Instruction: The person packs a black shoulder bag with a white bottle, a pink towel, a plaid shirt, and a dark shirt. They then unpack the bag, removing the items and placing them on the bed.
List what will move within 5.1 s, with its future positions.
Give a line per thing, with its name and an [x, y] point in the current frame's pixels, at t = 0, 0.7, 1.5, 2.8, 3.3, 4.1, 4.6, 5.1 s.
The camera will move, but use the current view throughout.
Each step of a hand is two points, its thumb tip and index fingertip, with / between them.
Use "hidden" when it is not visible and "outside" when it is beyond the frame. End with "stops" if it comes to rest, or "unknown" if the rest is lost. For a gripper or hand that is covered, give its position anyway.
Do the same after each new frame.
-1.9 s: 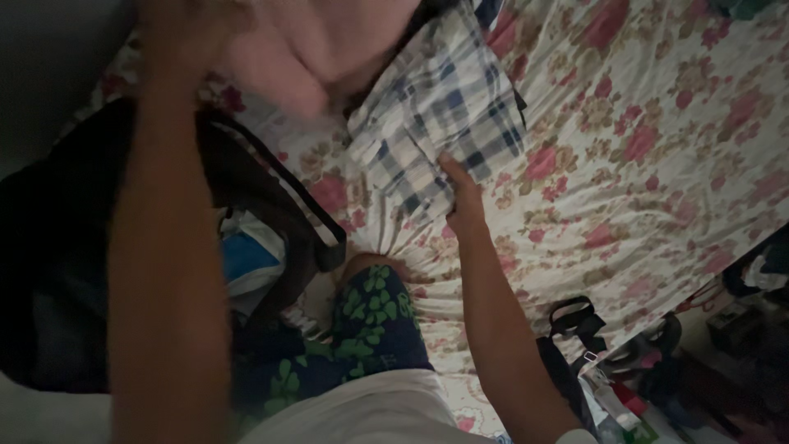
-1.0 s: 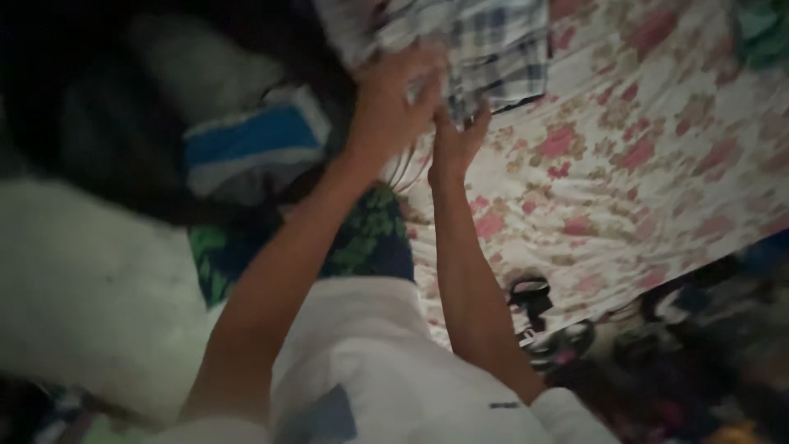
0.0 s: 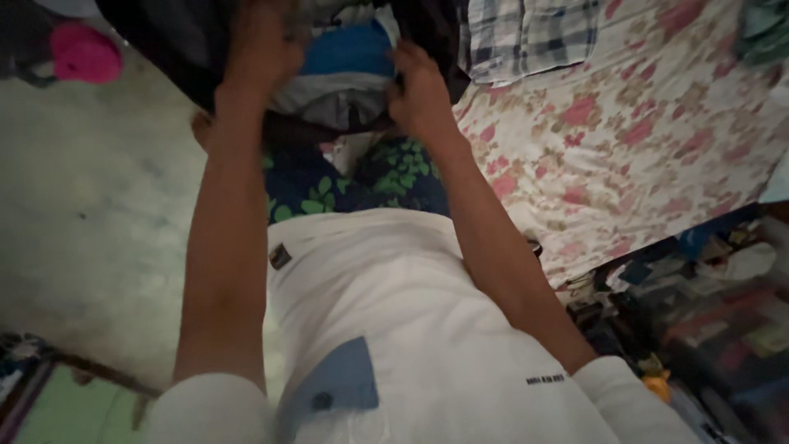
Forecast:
blue-white and striped folded shirts: [339, 62] [351, 73] [368, 110] [321, 14] [432, 9] [569, 32] [564, 10] [526, 43]
left hand: [305, 34]/[294, 6] [321, 136]/[330, 45] [337, 133]/[360, 95] [284, 62]/outside [450, 35]/outside [592, 26]/outside outside [472, 6]/outside
right hand: [394, 90]/[390, 54] [396, 119]/[402, 41] [413, 114]/[408, 61] [526, 36]/outside [482, 99]/[474, 54] [579, 54]/[585, 42] [562, 35]/[556, 29] [500, 61]/[550, 64]

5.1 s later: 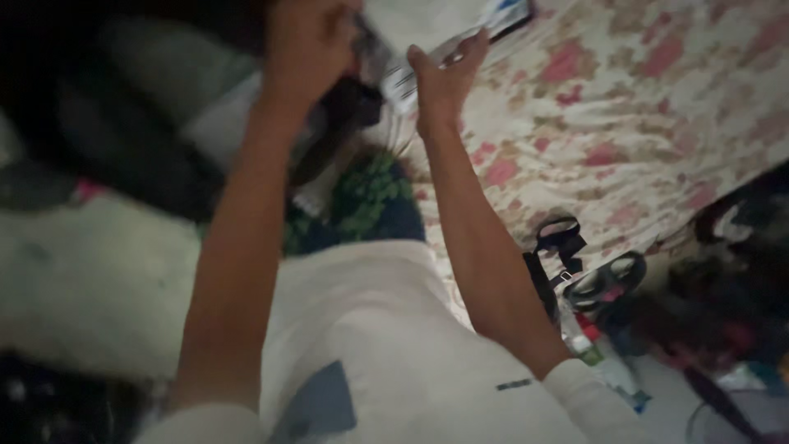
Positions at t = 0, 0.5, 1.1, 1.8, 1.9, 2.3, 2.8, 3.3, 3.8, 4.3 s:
blue-white and striped folded shirts: [438, 22] outside stops
zip bag of white cloths: [224, 123] [248, 117] [260, 140] [192, 115] [223, 101] [373, 100] [603, 46] outside outside outside
left hand: [340, 20]/[342, 3] [255, 132]/[220, 87] [259, 147]/[247, 111] [209, 160]/[187, 104] [226, 150]/[192, 88] [330, 70]/[317, 12] [534, 63]/[525, 5] [596, 0]/outside [413, 87]/[414, 73] [318, 93]/[315, 84]
right hand: [413, 54]/[478, 32] [295, 127]/[280, 103] [307, 140]/[288, 103] [283, 177]/[295, 109] [296, 188]/[296, 130] [383, 175]/[379, 127] [538, 114]/[555, 89] [592, 49]/[619, 36] outside outside

